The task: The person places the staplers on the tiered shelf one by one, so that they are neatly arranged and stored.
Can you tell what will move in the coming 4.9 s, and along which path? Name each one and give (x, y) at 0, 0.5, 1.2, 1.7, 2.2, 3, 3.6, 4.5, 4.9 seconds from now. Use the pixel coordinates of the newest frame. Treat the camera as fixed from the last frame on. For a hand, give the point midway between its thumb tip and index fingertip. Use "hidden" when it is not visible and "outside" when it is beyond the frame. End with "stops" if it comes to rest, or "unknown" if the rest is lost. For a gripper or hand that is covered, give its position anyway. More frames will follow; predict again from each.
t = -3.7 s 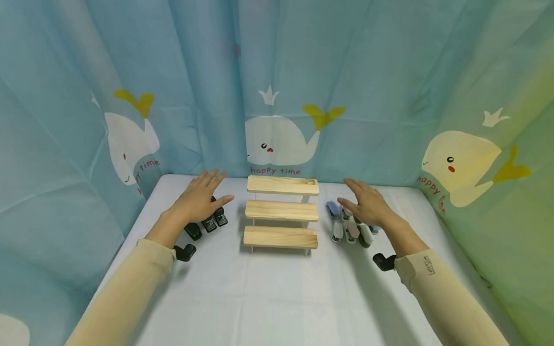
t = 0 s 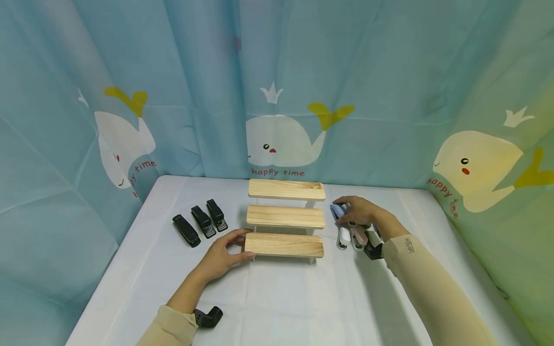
blue mini stapler: (338, 211) (339, 212) (340, 210) (338, 204) (337, 197) (339, 188) (328, 184) (310, 181) (301, 180)
right hand: (346, 212) (346, 213) (345, 211) (343, 205) (343, 197) (343, 190) (334, 186) (316, 184) (308, 183)

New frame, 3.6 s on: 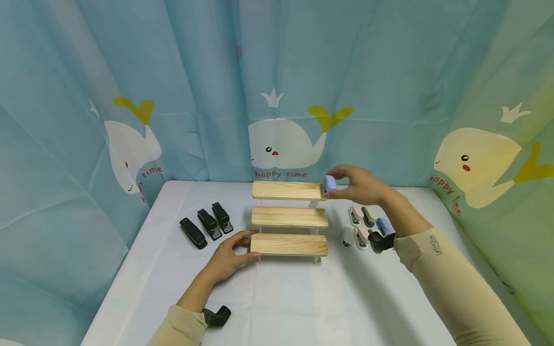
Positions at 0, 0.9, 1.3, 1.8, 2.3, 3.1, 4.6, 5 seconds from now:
blue mini stapler: (330, 184) (312, 181) (303, 180) (291, 180) (277, 181) (267, 181) (260, 181) (260, 181)
right hand: (336, 186) (318, 184) (310, 183) (296, 183) (283, 185) (273, 185) (265, 184) (264, 184)

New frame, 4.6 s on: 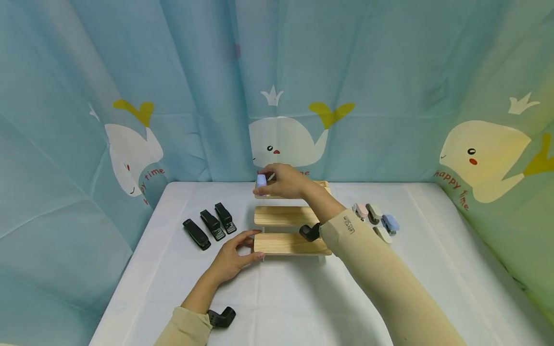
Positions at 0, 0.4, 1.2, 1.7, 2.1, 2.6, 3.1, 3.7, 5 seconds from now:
right hand: (266, 184) (266, 184) (276, 183) (290, 182) (305, 181) (323, 183) (339, 186) (354, 193) (367, 209)

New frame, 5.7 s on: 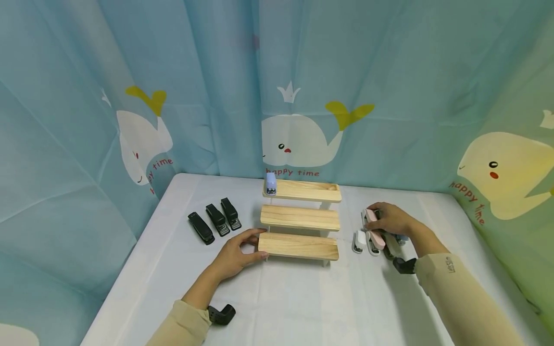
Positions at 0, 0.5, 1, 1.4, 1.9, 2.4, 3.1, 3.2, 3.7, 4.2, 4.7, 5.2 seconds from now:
pink mini stapler: (369, 216) (370, 215) (371, 212) (371, 210) (369, 207) (363, 200) (361, 187) (358, 186) (345, 183) (332, 182) (320, 180) (309, 179)
right hand: (376, 218) (377, 217) (378, 214) (377, 212) (372, 208) (368, 200) (366, 188) (364, 188) (351, 185) (339, 182) (325, 181) (314, 182)

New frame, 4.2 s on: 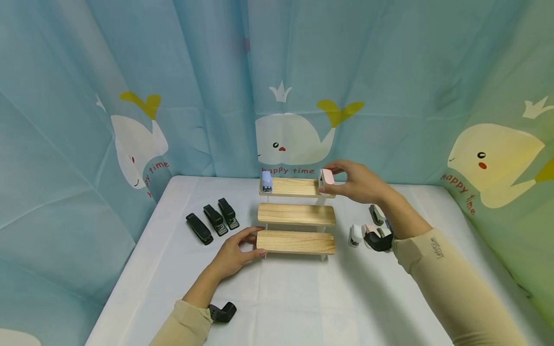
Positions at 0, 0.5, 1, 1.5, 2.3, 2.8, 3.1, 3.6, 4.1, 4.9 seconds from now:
pink mini stapler: (326, 178) (314, 176) (303, 176) (294, 176) (285, 176) stops
right hand: (333, 178) (319, 178) (309, 179) (299, 178) (290, 178) (286, 177) (286, 179) (288, 178) (294, 176) (318, 177)

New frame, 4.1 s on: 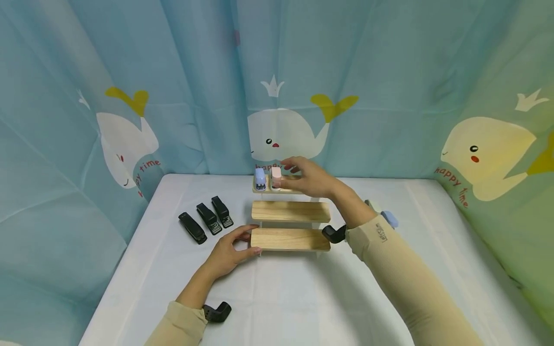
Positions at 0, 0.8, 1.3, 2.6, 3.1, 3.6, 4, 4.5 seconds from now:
right hand: (288, 173) (312, 174) (332, 178) (358, 203) (359, 213) (359, 224) (358, 228) (358, 229)

